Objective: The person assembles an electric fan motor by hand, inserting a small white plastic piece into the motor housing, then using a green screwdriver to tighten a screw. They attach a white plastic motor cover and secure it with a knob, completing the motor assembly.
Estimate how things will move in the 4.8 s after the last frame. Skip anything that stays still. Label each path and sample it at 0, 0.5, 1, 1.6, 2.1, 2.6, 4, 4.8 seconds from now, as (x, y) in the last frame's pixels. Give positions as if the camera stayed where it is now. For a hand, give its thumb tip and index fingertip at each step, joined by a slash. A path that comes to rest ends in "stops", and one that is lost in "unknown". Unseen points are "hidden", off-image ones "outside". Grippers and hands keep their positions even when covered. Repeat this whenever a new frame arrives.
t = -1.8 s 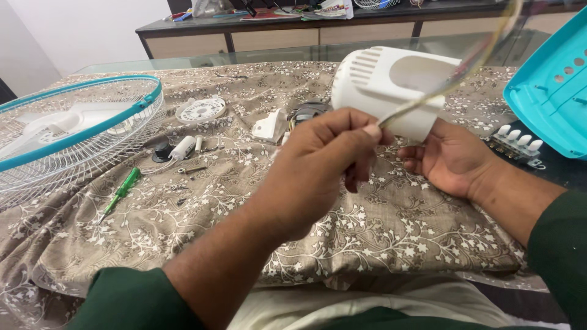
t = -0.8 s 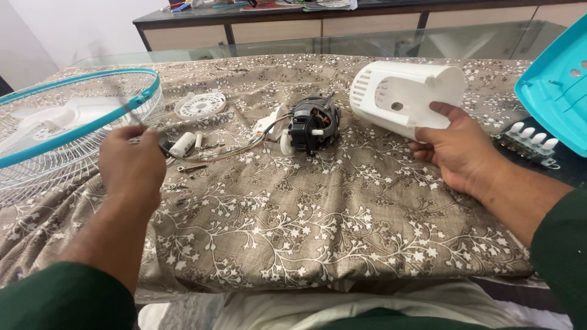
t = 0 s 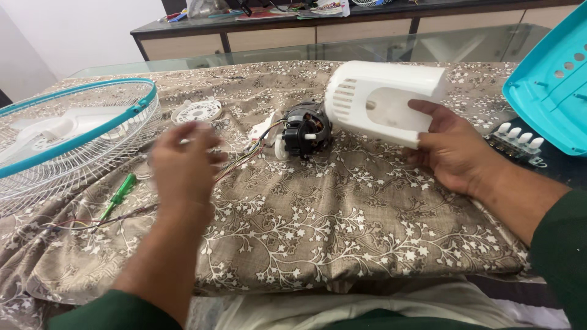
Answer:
white plastic motor cover: (385, 101) (370, 141) (367, 141) (354, 124) (378, 137) (385, 111) (268, 91) (402, 126)
left hand: (208, 132)/(199, 127) (354, 206)/(309, 89) (344, 205)/(322, 113) (338, 167)/(309, 115) (311, 123)/(353, 164) (335, 115)/(308, 111) (277, 129)/(229, 115) (317, 141)/(271, 125)
right hand: (412, 139)/(410, 108) (412, 153)/(389, 132) (422, 139)/(389, 136) (445, 123)/(433, 113) (445, 118)/(389, 113) (450, 80)/(393, 109) (374, 125)/(364, 124) (453, 112)/(379, 114)

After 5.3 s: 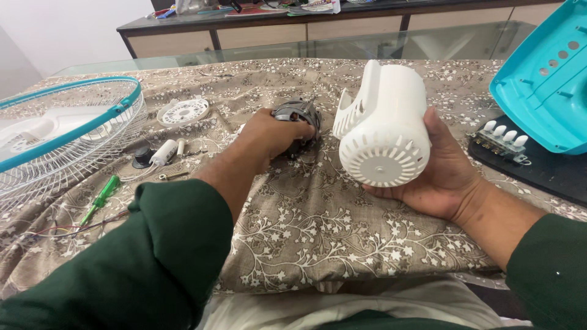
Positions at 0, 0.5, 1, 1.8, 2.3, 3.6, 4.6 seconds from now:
white plastic motor cover: (383, 125) (375, 127) (358, 144) (341, 151) (343, 171) (364, 172) (361, 155)
fan motor with wires: (296, 124) (285, 111) (280, 72) (299, 81) (303, 96) (356, 97) (364, 91)
left hand: (313, 128)/(287, 127) (288, 111)/(266, 109) (286, 71)/(256, 69) (249, 83)/(275, 83) (246, 90)/(289, 97) (335, 102)/(344, 120) (289, 123)/(304, 148)
right hand: (434, 108)/(366, 117) (420, 118)/(362, 120) (384, 158)/(349, 138) (356, 146)/(336, 155) (355, 147)/(334, 162) (382, 74)/(347, 107) (397, 99)/(362, 99)

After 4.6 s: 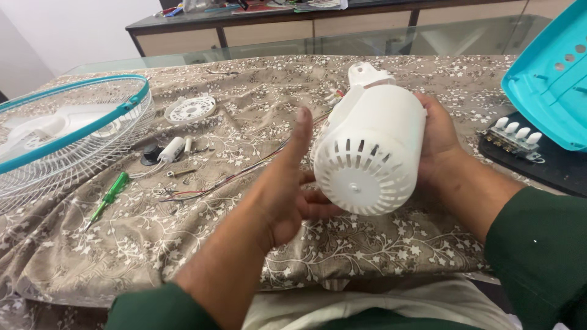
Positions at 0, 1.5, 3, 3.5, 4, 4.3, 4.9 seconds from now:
white plastic motor cover: (370, 149) (363, 158) (346, 135) (341, 141) (338, 135) (334, 132) (326, 128)
fan motor with wires: (374, 84) (420, 117) (411, 131) (404, 131) (401, 123) (394, 120) (383, 119)
left hand: (298, 117)/(312, 143) (295, 72)/(322, 106) (320, 148)/(303, 101) (312, 146)/(300, 105) (308, 128)/(293, 107) (285, 109)/(286, 108) (283, 118)/(281, 107)
right hand: (408, 93)/(372, 93) (428, 99)/(390, 99) (400, 104)/(373, 108) (382, 115)/(371, 134) (394, 105)/(379, 122) (384, 115)/(372, 126) (387, 117)/(375, 121)

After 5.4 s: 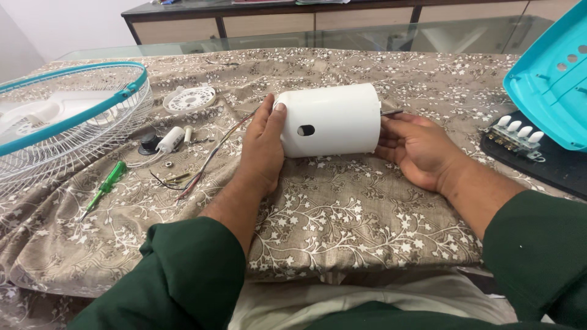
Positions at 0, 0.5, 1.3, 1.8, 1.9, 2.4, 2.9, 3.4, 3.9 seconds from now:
fan motor with wires: (385, 113) (385, 114) (384, 116) (384, 116) (384, 116) (384, 116) (387, 117) (380, 114) (373, 110)
small white plastic knob: (188, 134) hidden hidden hidden (229, 93) (243, 104) (255, 114) (267, 124) (270, 124)
left hand: (280, 109)/(274, 97) (229, 112)/(231, 113) (181, 140)/(196, 126) (211, 93)/(216, 86) (227, 91)/(236, 94) (245, 109)/(260, 116) (260, 115)/(268, 136) (318, 145)/(268, 119) (316, 144)/(267, 119)
right hand: (386, 119)/(377, 120) (380, 101)/(388, 98) (298, 197)/(306, 193) (304, 190)/(310, 189) (307, 184)/(312, 184) (363, 134)/(397, 117) (377, 132)/(376, 111) (367, 127)/(368, 117) (358, 119)/(351, 114)

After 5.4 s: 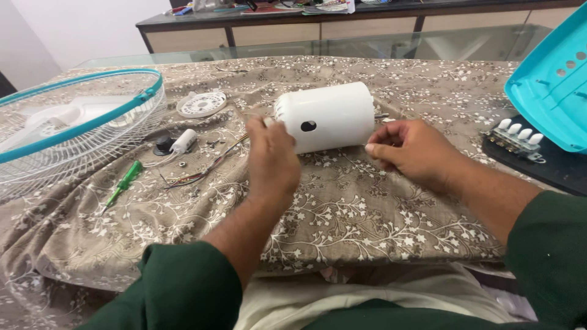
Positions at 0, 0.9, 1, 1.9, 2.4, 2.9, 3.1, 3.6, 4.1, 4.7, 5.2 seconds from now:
small white plastic knob: (269, 122) (303, 145) (310, 144) (309, 131) (311, 131) (309, 132) (310, 130) (321, 136) stops
left hand: (276, 124)/(280, 123) (300, 144)/(312, 145) (308, 142)/(318, 146) (318, 127)/(310, 142) (320, 126)/(304, 138) (322, 129)/(275, 103) (320, 129)/(295, 98) (326, 145)/(298, 106) (329, 151)/(293, 105) (334, 151)/(282, 94) (329, 154)/(281, 92)
right hand: (371, 150)/(370, 148) (385, 106)/(370, 105) (384, 106)/(370, 105) (378, 113)/(369, 108) (379, 110)/(366, 108) (381, 111)/(365, 107) (383, 112)/(367, 109) (376, 111)/(365, 110) (373, 113)/(360, 112) (395, 99)/(385, 104) (318, 142)/(326, 144)

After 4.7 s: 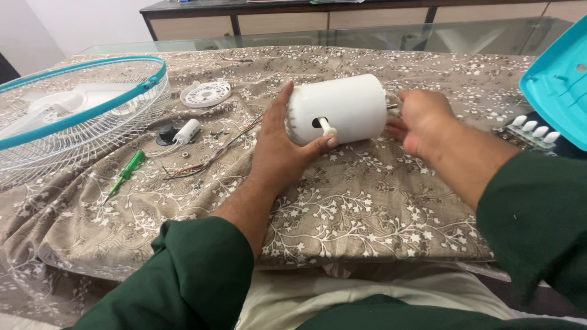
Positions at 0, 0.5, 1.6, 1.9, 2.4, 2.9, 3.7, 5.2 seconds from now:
left hand: (339, 144)/(286, 83) (333, 147)/(284, 81) (327, 139)/(285, 81) (323, 135)/(285, 79) (322, 135)/(284, 81) (321, 141)/(284, 81) (321, 153)/(286, 81) (324, 148)/(277, 84)
right hand: (403, 90)/(392, 96) (323, 134)/(331, 136) (329, 121)/(325, 140) (330, 116)/(326, 141) (332, 123)/(323, 143) (316, 125)/(319, 138) (319, 120)/(327, 142) (377, 121)/(376, 115)

